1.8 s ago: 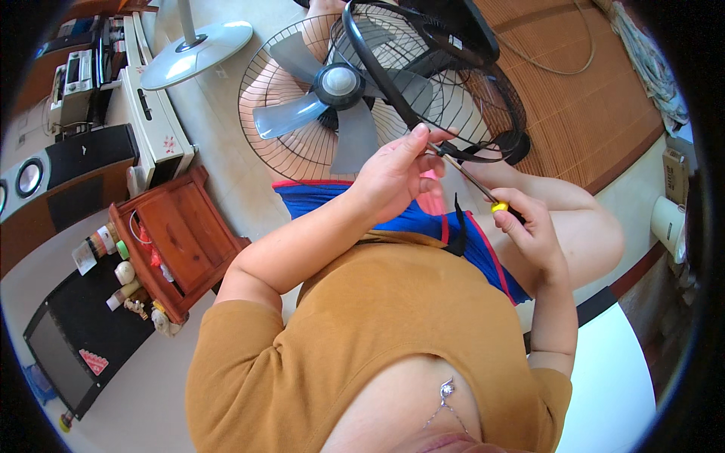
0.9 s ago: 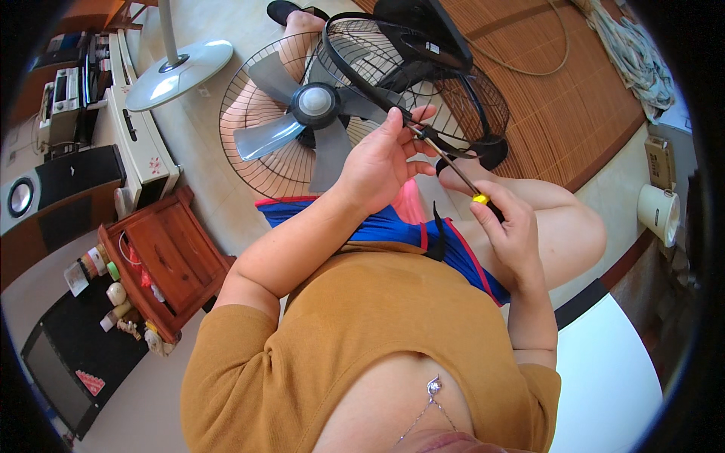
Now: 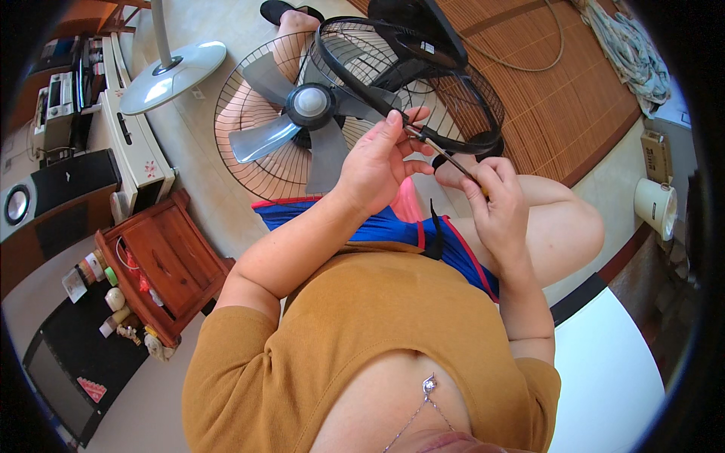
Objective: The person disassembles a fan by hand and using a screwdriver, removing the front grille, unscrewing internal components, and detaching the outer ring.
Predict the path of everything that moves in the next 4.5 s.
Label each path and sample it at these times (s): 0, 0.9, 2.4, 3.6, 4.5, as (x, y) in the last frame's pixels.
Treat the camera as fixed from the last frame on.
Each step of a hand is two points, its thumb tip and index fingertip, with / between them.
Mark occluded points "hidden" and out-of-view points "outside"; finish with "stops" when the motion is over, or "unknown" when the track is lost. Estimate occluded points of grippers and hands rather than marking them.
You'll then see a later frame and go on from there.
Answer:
yellow and black screwdriver: (470, 177) (505, 179) (522, 169) (630, 136) (558, 152)
front wire fan grille with logo disc: (415, 82) (415, 80) (455, 71) (440, 85) (394, 84)
black plastic fan rim ring: (353, 83) (354, 82) (426, 66) (474, 87) (437, 129)
left hand: (390, 112)/(425, 114) (388, 111)/(423, 112) (481, 117)/(504, 140) (414, 99)/(414, 69) (162, 45)/(159, 47)
right hand: (467, 183)/(470, 175) (476, 184)/(488, 167) (488, 159)/(498, 138) (637, 105)/(638, 109) (556, 124)/(559, 128)

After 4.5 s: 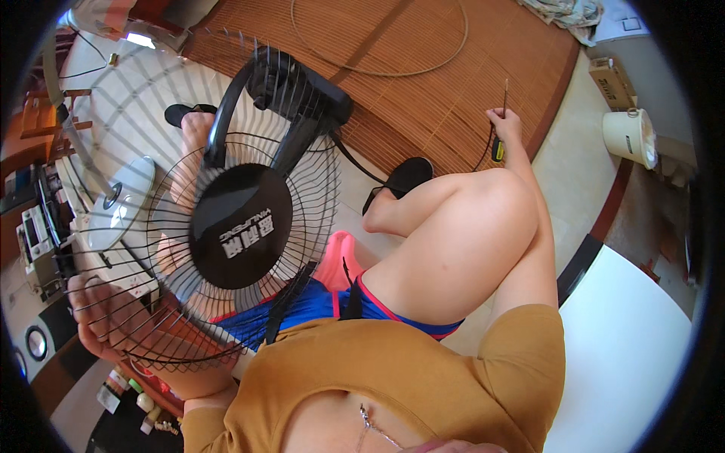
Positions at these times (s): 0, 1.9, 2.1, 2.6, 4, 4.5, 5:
yellow and black screwdriver: (500, 138) (442, 242) hidden hidden hidden hidden hidden
front wire fan grille with logo disc: (238, 224) (92, 242) (122, 232) (223, 207) (224, 212) (229, 213) (229, 219)
black plastic fan rim ring: (365, 170) (356, 142) stops
black fan body with gray blades: (283, 159) (283, 159) (283, 159) (283, 159) (217, 244) stops
left hand: (83, 323)/(81, 313) (80, 357)/(80, 356) (102, 327)/(94, 314) (181, 285)/(181, 274) (188, 292)/(177, 279) (196, 299)/(183, 282) (195, 299)/(188, 282)
right hand: (486, 110)/(491, 112) (335, 89)/(299, 71) (241, 131)/(236, 131) (288, 162)/(295, 159) (291, 167)/(304, 157) (292, 169)/(306, 165) (290, 179)/(305, 164)

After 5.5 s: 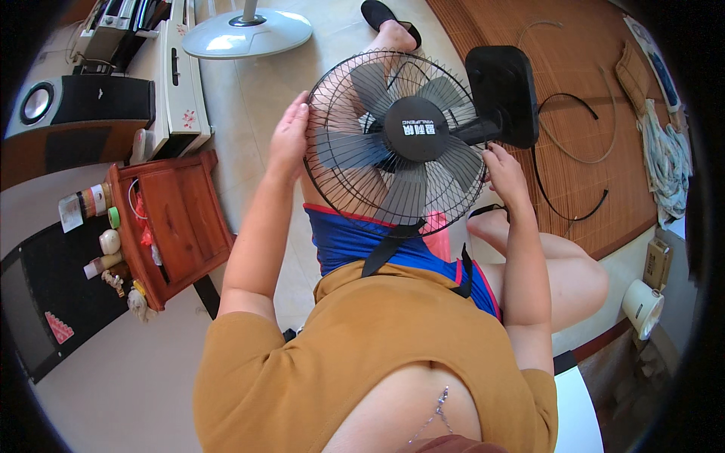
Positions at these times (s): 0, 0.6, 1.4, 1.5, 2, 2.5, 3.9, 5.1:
front wire fan grille with logo disc: (416, 128) (416, 134) (430, 158) (435, 164) (469, 189) (493, 215) (459, 189) (464, 187)
black fan body with gray blades: (400, 145) (407, 148) (435, 164) (441, 173) (474, 227) (489, 247) (473, 210) (482, 213)
left hand: (298, 106)/(304, 95) (301, 112)/(311, 97) (297, 102)/(317, 76) (291, 109)/(313, 80) (278, 123)/(302, 84) (295, 147)/(335, 102) (285, 163)/(297, 121) (284, 185)/(297, 143)
right hand: (485, 154)/(489, 151) (489, 129)/(475, 135) (528, 172)/(518, 159) (542, 179)/(532, 163) (590, 217)/(577, 202) (600, 230)/(581, 208) (550, 193)/(574, 163) (557, 190)/(571, 152)

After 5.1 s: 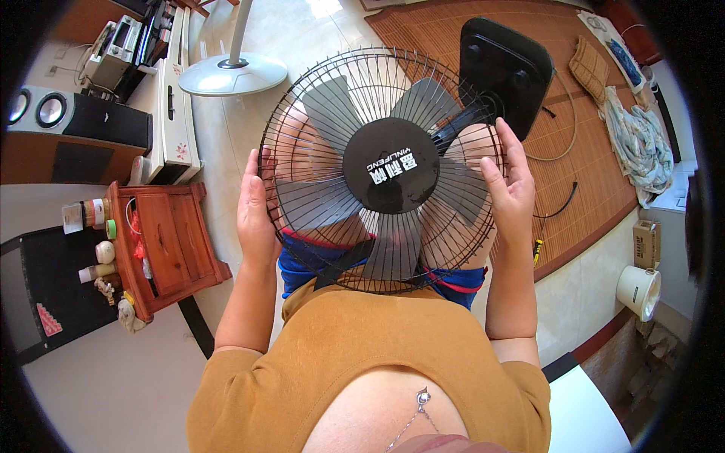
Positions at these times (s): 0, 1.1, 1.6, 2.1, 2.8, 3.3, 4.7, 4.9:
left hand: (250, 174)/(263, 149) (263, 175)/(259, 145) (270, 178)/(260, 149) (273, 176)/(262, 145) (268, 177)/(257, 145) (273, 172)/(260, 140) (282, 177)/(262, 138) unknown

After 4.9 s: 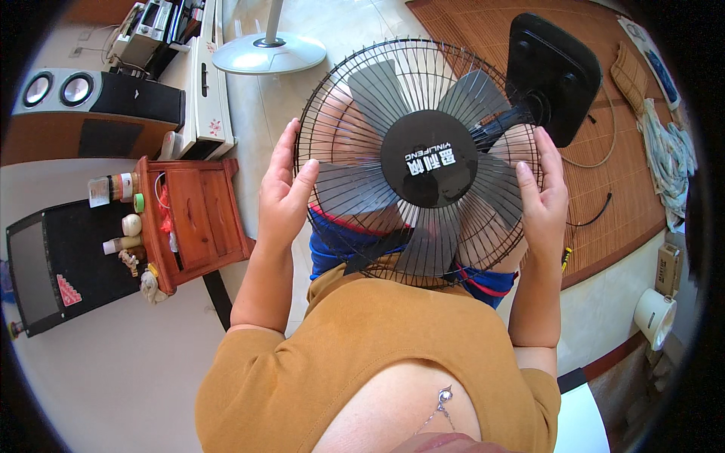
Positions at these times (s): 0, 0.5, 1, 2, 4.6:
front wire fan grille with logo disc: (429, 159) (423, 160) (416, 160) (390, 169) (427, 154)
black plastic fan rim ring: (589, 221) (589, 221) (589, 221) (589, 221) (667, 232)
right hand: (525, 164)/(536, 131) (523, 164)/(536, 132) (510, 60)/(502, 51) (587, 115)/(585, 122) unknown

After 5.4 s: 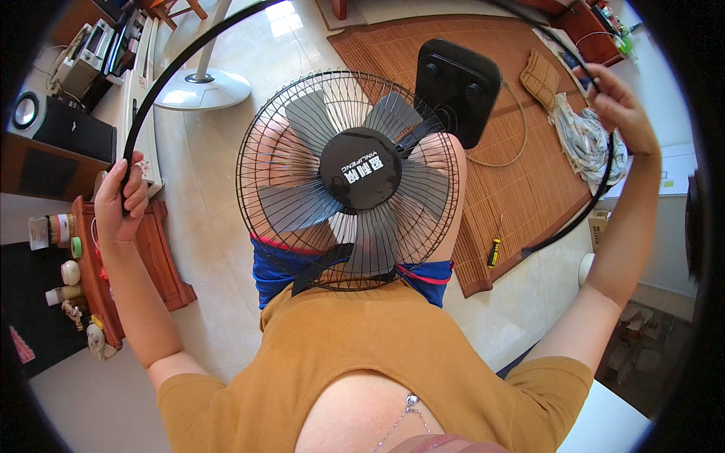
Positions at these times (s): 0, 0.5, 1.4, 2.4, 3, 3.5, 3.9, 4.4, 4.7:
black plastic fan rim ring: (266, 5) (392, 42) (326, 82) (345, 78) (340, 81) (344, 84) (348, 86) (337, 88) (339, 92)
left hand: (122, 161)/(139, 155) (97, 188)/(107, 181) (154, 222)/(163, 203) (171, 208)/(176, 178) (178, 199)/(182, 167) (184, 220)/(188, 184) (252, 261)/(256, 231) (270, 276)/(264, 230) (285, 286)/(270, 232)
right hand: (595, 95)/(579, 73) (549, 151)/(542, 141) (523, 234)/(520, 218) (497, 309)/(492, 302) (493, 294)/(488, 286) (491, 306)/(486, 298) (462, 331)/(462, 328) (430, 324)/(430, 320) (419, 316)/(416, 310)

